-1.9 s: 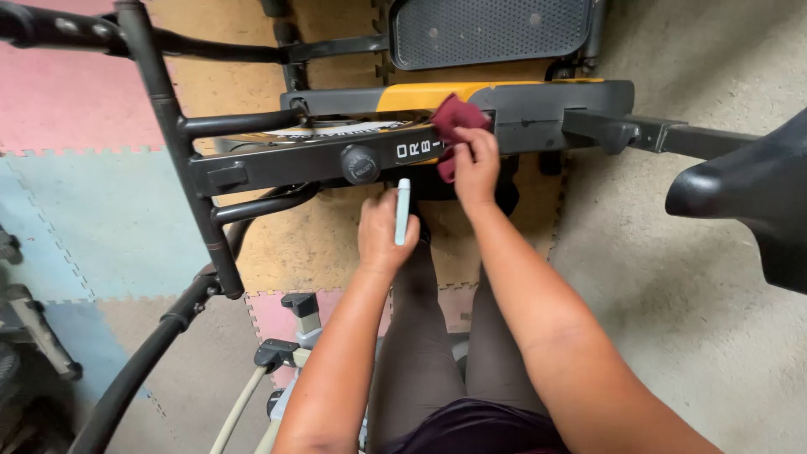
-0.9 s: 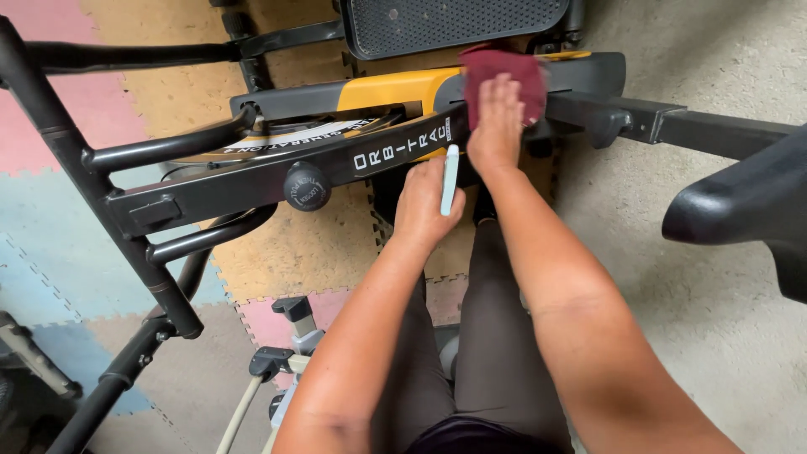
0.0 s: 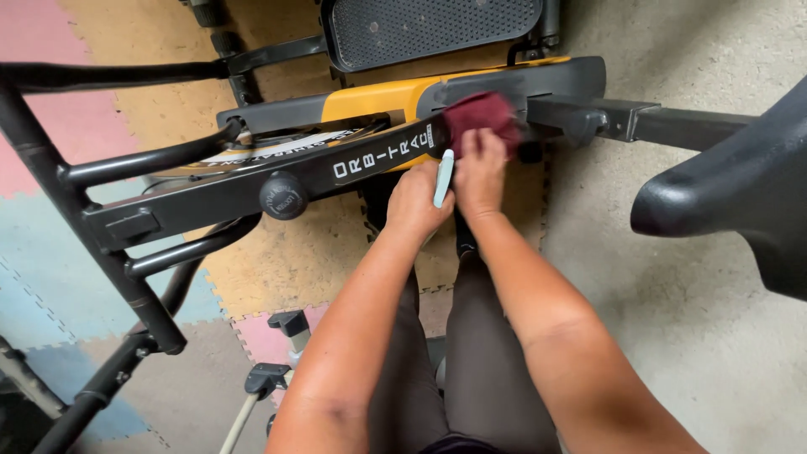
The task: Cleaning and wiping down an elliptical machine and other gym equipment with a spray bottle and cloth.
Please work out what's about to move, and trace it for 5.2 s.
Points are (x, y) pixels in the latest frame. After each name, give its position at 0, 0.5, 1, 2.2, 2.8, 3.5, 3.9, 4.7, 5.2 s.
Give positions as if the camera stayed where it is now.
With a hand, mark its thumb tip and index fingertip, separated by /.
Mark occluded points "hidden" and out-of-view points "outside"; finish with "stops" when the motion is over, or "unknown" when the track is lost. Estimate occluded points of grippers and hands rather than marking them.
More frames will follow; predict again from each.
maroon cloth: (480, 120) (509, 133) (428, 172) (259, 193) (482, 153) (342, 114) (380, 112) (435, 89) (480, 89)
green spray bottle: (441, 184) (466, 178) (416, 213) (321, 268) (425, 264) (365, 217) (367, 207) (382, 211) (428, 211)
left hand: (447, 191)/(439, 175) (468, 183)/(458, 175) (418, 213)/(409, 210) (313, 256)/(309, 255) (422, 249)/(410, 237) (371, 206)/(360, 190) (371, 186)/(361, 164) (387, 204)/(379, 185) (436, 214)/(426, 192)
right hand: (470, 159)/(480, 128) (512, 167)/(516, 139) (438, 203)/(417, 187) (295, 211)/(275, 202) (508, 181)/(478, 166) (362, 120)/(355, 107) (395, 124)/(393, 107) (443, 104)/(437, 96) (482, 112)/(483, 80)

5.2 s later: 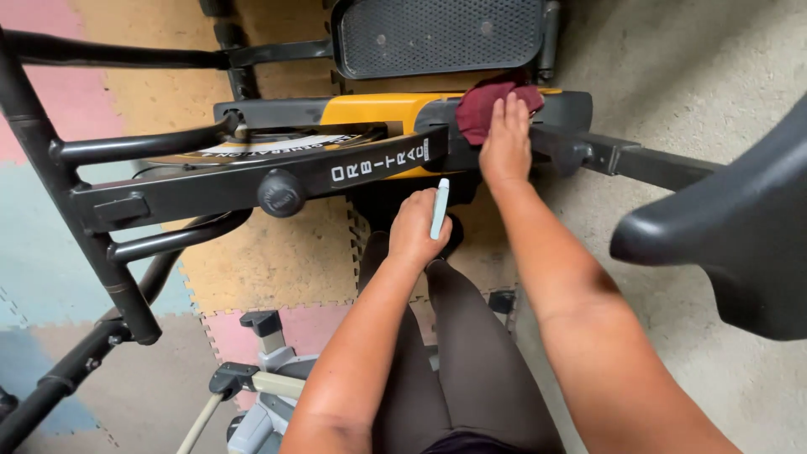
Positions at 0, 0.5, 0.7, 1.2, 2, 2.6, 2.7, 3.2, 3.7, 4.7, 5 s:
maroon cloth: (494, 107) (556, 109) (574, 109) (561, 84) (499, 176) (413, 107) (423, 89) (468, 14) (574, 20) outside (492, 45)
green spray bottle: (438, 214) (468, 240) (490, 230) (505, 226) (473, 205) (414, 162) (396, 157) (414, 147) (517, 102) (518, 88) (498, 139)
left hand: (445, 218)/(438, 196) (477, 235)/(473, 214) (500, 223)/(499, 203) (527, 206)/(527, 185) (483, 195)/(475, 181) (427, 148)/(422, 119) (409, 139)/(397, 111) (427, 139)/(417, 111) (553, 92)/(550, 62) (524, 85)/(512, 76) (496, 105)/(483, 109)
right hand: (494, 128)/(499, 100) (553, 164)/(570, 152) (531, 154)/(551, 137) (525, 157)/(536, 144) (509, 176)/(509, 165) (439, 120)/(434, 107) (439, 93)/(432, 77) outside (598, 10)/(592, 10) outside (517, 57)/(509, 63)

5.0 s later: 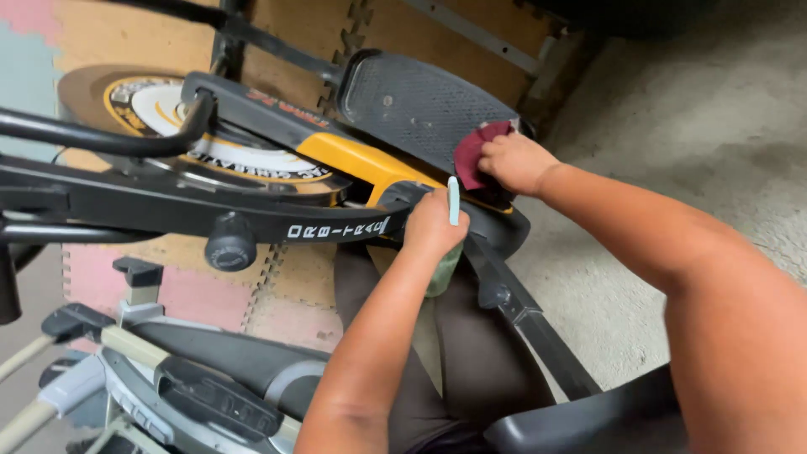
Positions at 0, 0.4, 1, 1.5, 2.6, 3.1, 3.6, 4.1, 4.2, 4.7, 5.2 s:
maroon cloth: (479, 151) (404, 118) (478, 140) (395, 114) (383, 104) (381, 100) (381, 66) (396, 99) (398, 98) (380, 68) (378, 72)
green spray bottle: (446, 242) (431, 239) (452, 233) (425, 221) (293, 113) (295, 120) (273, 122) (282, 135) (286, 129) (279, 118) (283, 117)
left hand: (458, 212)/(446, 206) (438, 206)/(427, 201) (459, 191)/(446, 195) (429, 186)/(416, 184) (341, 96)/(343, 90) (339, 100)/(335, 83) (325, 93)/(321, 88) (335, 106)/(326, 96) (339, 107)/(333, 99) (330, 98)/(328, 92) (337, 98)/(335, 92)
right hand: (495, 175)/(486, 174) (413, 138)/(408, 134) (496, 167)/(486, 147) (396, 134)/(386, 127) (368, 132)/(359, 121) (387, 125)/(369, 116) (376, 87)/(365, 56) (402, 125)/(379, 112) (406, 129)/(382, 110) (372, 102)/(358, 82) (380, 115)/(361, 115)

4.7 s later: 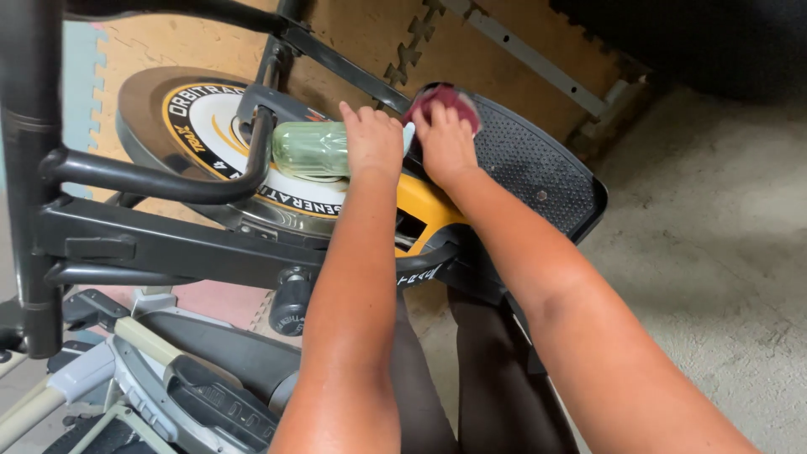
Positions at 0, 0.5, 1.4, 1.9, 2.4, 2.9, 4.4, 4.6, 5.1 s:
maroon cloth: (443, 107) (439, 111) (431, 151) (439, 123) (450, 107) (525, 131) (565, 180) (557, 176) (444, 127)
green spray bottle: (330, 148) (335, 147) (332, 150) (340, 151) (351, 158) (513, 206) (496, 264) (495, 266) (475, 270)
left hand: (386, 132)/(384, 124) (394, 134)/(391, 127) (381, 130)/(382, 114) (390, 132)/(391, 120) (403, 141)/(404, 129) (519, 210)/(518, 176) (515, 231)/(499, 218) (515, 229)/(497, 219) (489, 242)/(477, 232)
right hand: (429, 141)/(417, 118) (436, 155)/(414, 152) (439, 162)/(434, 158) (424, 153)/(417, 135) (459, 127)/(449, 99) (531, 173)/(509, 156) (587, 199)/(567, 187) (580, 204)/(570, 190) (457, 167)/(444, 145)

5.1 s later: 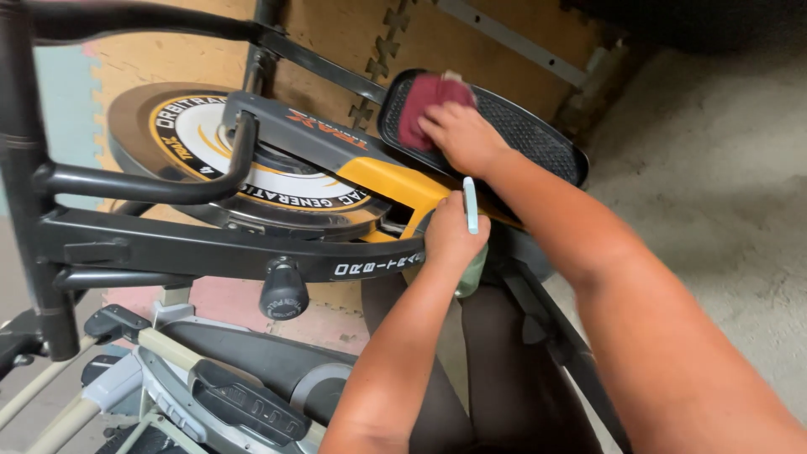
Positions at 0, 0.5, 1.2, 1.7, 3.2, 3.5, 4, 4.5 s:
maroon cloth: (430, 107) (476, 152) (414, 116) (541, 171) (292, 142) (330, 166) (368, 199) (296, 181)
green spray bottle: (470, 245) (468, 246) (464, 246) (493, 269) (386, 253) (406, 273) (398, 336) (372, 344)
left hand: (482, 216)/(471, 208) (475, 210)/(456, 203) (468, 213)/(451, 205) (513, 245)/(502, 231) (391, 236)/(353, 207) (408, 259)/(380, 226) (402, 306)/(383, 276) (371, 312)/(357, 290)
right hand: (446, 146)/(432, 125) (498, 181)/(470, 170) (437, 146)/(413, 129) (561, 190)/(546, 189) (327, 170)/(292, 153) (373, 193)/(337, 179) (384, 219)/(370, 201) (311, 201)/(308, 191)

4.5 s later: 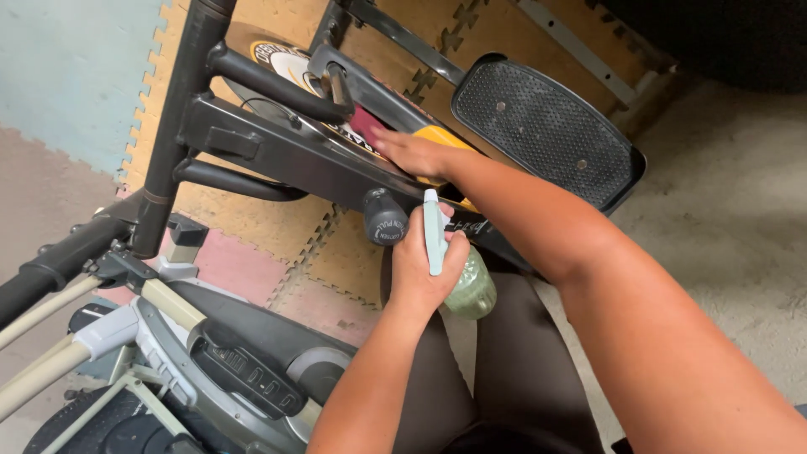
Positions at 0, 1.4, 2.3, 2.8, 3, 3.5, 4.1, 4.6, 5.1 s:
maroon cloth: (367, 126) (240, 127) (451, 198) (430, 199) (453, 217) (416, 234) (306, 156) (466, 250) (498, 405)
green spray bottle: (456, 265) (339, 350) (351, 291) (372, 296) (362, 305) (370, 307) (334, 245) (370, 327) outside
left hand: (460, 235)/(447, 214) (330, 318)/(314, 296) (362, 282)/(346, 249) (382, 282)/(365, 254) (369, 287)/(353, 264) (375, 297)/(356, 276) (341, 241)/(321, 223) (378, 318)/(362, 294) outside
right hand: (381, 146)/(373, 140) (291, 159)/(263, 125) (454, 226)/(454, 207) (415, 241)/(428, 213) (437, 248)/(444, 222) (423, 257)/(418, 239) (342, 175)/(318, 152) (476, 286)/(464, 260) (527, 425)/(517, 394)

